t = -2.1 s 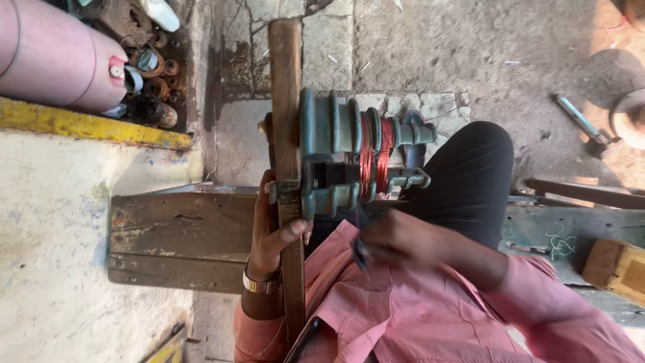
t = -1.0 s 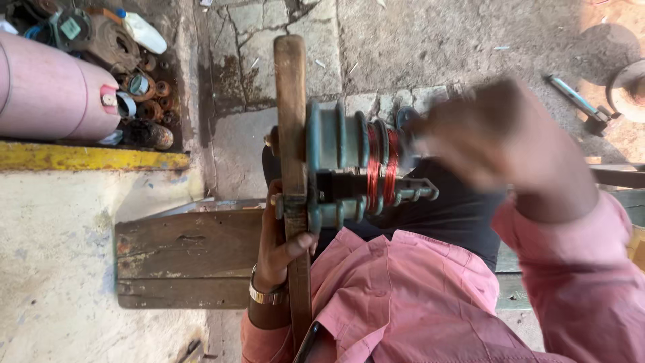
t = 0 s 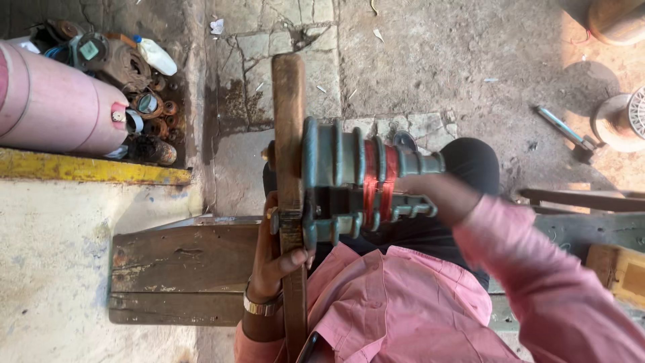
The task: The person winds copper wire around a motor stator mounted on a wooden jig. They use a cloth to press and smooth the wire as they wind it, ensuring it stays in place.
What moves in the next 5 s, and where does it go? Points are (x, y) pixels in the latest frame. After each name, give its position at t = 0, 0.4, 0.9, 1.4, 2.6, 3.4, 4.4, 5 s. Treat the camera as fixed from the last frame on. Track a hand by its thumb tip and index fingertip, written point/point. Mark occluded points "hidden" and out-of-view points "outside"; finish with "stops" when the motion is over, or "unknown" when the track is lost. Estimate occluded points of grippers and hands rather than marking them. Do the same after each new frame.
wooden jig with green stepped winding forms: (321, 188) (322, 183) (321, 181) (331, 194) (331, 186) (320, 189) (313, 185) (305, 187)
copper wire coil: (379, 182) (377, 179) (379, 174) (383, 189) (388, 181) (364, 182) (358, 180) (360, 176)
small dark cloth: (414, 288) (438, 269) (355, 263) (430, 76) (375, 125) (550, 274) (425, 261) (364, 288)
left hand: (305, 252)/(297, 195) (308, 245)/(296, 192) (292, 235)/(294, 194) (304, 242)/(305, 204) (305, 236)/(306, 196) (300, 231)/(295, 198) (295, 233)/(291, 201) (286, 238)/(285, 202)
right hand: (347, 183)/(340, 182) (442, 250)/(438, 248) (369, 265)/(373, 260) (439, 74)/(433, 88) (390, 149)/(383, 150) (453, 280)/(436, 284) (464, 262)/(454, 252) (376, 282)/(380, 281)

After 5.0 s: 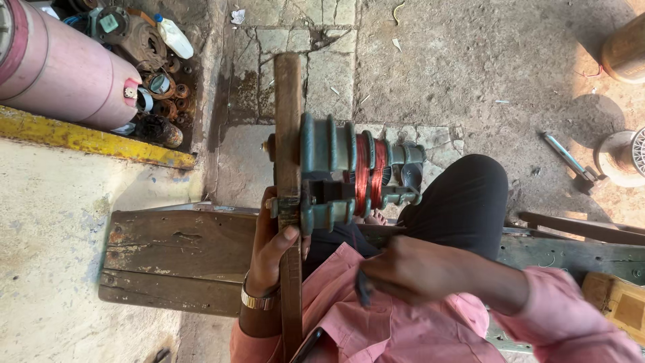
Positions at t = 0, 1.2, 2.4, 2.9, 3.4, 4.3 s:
wooden jig with green stepped winding forms: (316, 179) (339, 184) (261, 140) (317, 148) (348, 163) (344, 178)
copper wire coil: (369, 175) (393, 181) (314, 119) (362, 142) (396, 165) (379, 179)
small dark cloth: (363, 286) (430, 104) (347, 254) (420, 309) (386, 270) (354, 234)
left hand: (294, 227)/(294, 193) (315, 229)/(312, 193) (225, 185)/(263, 175) (294, 182)/(294, 166) (316, 200)/(322, 174) (317, 209)/(319, 187)
right hand: (375, 281)/(378, 281) (450, 104)/(432, 108) (366, 255)/(361, 249) (449, 308)/(431, 314) (383, 189)/(381, 188) (367, 235)/(364, 228)

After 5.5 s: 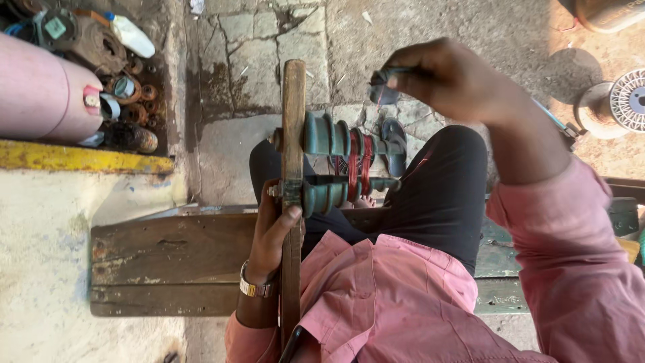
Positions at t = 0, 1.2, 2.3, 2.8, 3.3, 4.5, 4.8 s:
wooden jig with green stepped winding forms: (316, 171) (311, 166) (324, 177) (308, 175) (314, 173) (318, 185) (304, 183)
copper wire coil: (359, 165) (359, 159) (375, 172) (357, 168) (367, 164) (365, 177) (360, 168)
small dark cloth: (383, 88) (357, 271) (355, 95) (379, 253) (340, 239) (368, 103) (335, 243)
left hand: (296, 209)/(295, 187) (289, 207)/(289, 182) (295, 222)/(299, 186) (285, 219)/(287, 189) (286, 220)/(287, 182) (293, 229)/(293, 191) (279, 232)/(278, 190)
right hand: (395, 86)/(384, 93) (376, 271)/(378, 266) (363, 90)/(349, 94) (410, 252)/(399, 240) (347, 240)/(350, 234) (394, 96)/(384, 98) (352, 244)/(345, 235)

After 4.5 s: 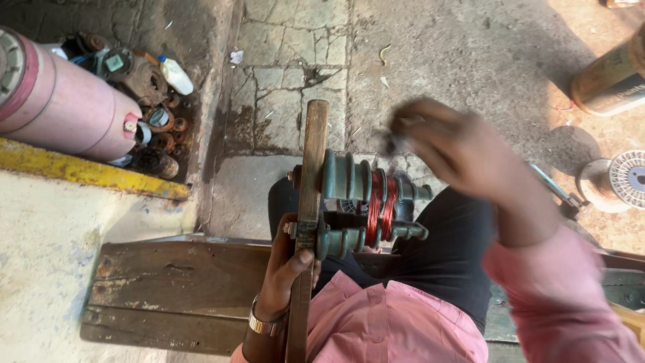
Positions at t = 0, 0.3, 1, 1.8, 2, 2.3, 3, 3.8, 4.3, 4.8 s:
wooden jig with green stepped winding forms: (335, 214) (322, 210) (328, 207) (327, 204) (337, 209) (320, 205) (341, 214) (337, 215) (329, 202) (335, 203)
copper wire coil: (381, 208) (370, 204) (376, 202) (369, 203) (378, 204) (371, 197) (383, 213) (389, 215) (371, 200) (376, 201)
small dark cloth: (388, 144) (341, 275) (345, 263) (371, 163) (379, 136) (438, 135) (378, 107) (400, 119) (362, 317) (365, 288)
left hand: (309, 252)/(310, 218) (296, 252)/(296, 216) (302, 249)/(304, 211) (304, 244)/(300, 211) (316, 251)/(310, 217) (302, 247)/(297, 222) (315, 257)/(316, 216) (312, 260)/(311, 220) (304, 242)/(303, 208) (307, 243)/(311, 209)
right hand: (411, 140)/(401, 141) (358, 278)/(351, 268) (349, 259)/(354, 253) (364, 219)/(353, 203) (395, 139)/(385, 141) (451, 148)/(440, 139) (388, 118)/(391, 122) (405, 115)/(400, 111) (376, 312)/(378, 307) (366, 178)/(358, 174)

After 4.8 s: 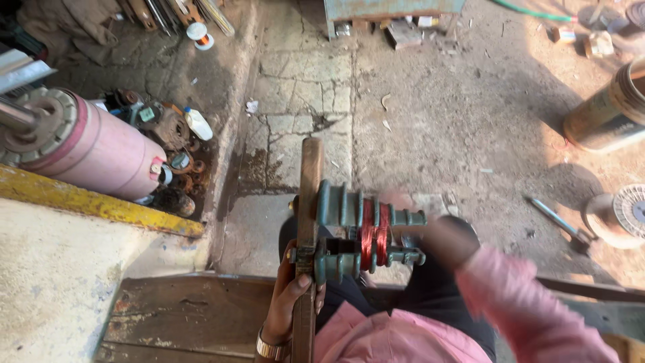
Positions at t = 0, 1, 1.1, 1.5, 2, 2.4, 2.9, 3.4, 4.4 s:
wooden jig with green stepped winding forms: (333, 236) (325, 231) (329, 231) (335, 232) (336, 239) (322, 242) (330, 247) (321, 242) (334, 231)
copper wire coil: (374, 234) (375, 230) (374, 230) (375, 229) (377, 232) (360, 241) (370, 242) (362, 233) (372, 227)
small dark cloth: (367, 322) (372, 284) (365, 287) (370, 320) (432, 177) (346, 301) (390, 183) (368, 332) (417, 268)
left hand: (307, 274)/(311, 243) (301, 270)/(304, 240) (306, 272)/(306, 242) (314, 266)/(313, 247) (314, 270)/(317, 249) (296, 276)/(299, 246) (309, 280)/(311, 253) (301, 275)/(297, 243) (312, 265)/(310, 243)
right hand: (362, 213)/(356, 209) (373, 274)/(369, 270) (371, 289)/(371, 285) (377, 328)/(384, 322) (447, 174)/(440, 174) (364, 311)/(357, 302) (406, 183)/(396, 185) (384, 332)/(388, 325) (440, 261)/(433, 254)

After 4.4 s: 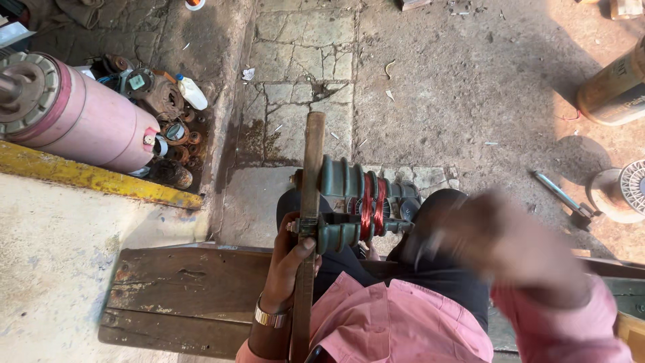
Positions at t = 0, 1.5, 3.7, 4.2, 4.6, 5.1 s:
wooden jig with green stepped winding forms: (334, 208) (325, 214) (327, 216) (346, 220) (320, 214) (330, 217)
copper wire coil: (373, 206) (365, 209) (369, 213) (388, 216) (361, 209) (374, 212)
small dark cloth: (418, 249) (395, 321) (361, 272) (406, 139) (358, 287) (367, 290)
left hand: (310, 242)/(309, 219) (302, 245)/(304, 223) (303, 247)/(307, 220) (321, 249)/(323, 224) (302, 248)/(305, 219) (309, 250)/(307, 216)
right hand: (442, 243)/(436, 235) (409, 323)/(419, 313) (372, 276)/(376, 274) (414, 143)/(407, 150) (367, 285)/(371, 280) (373, 296)/(379, 290)

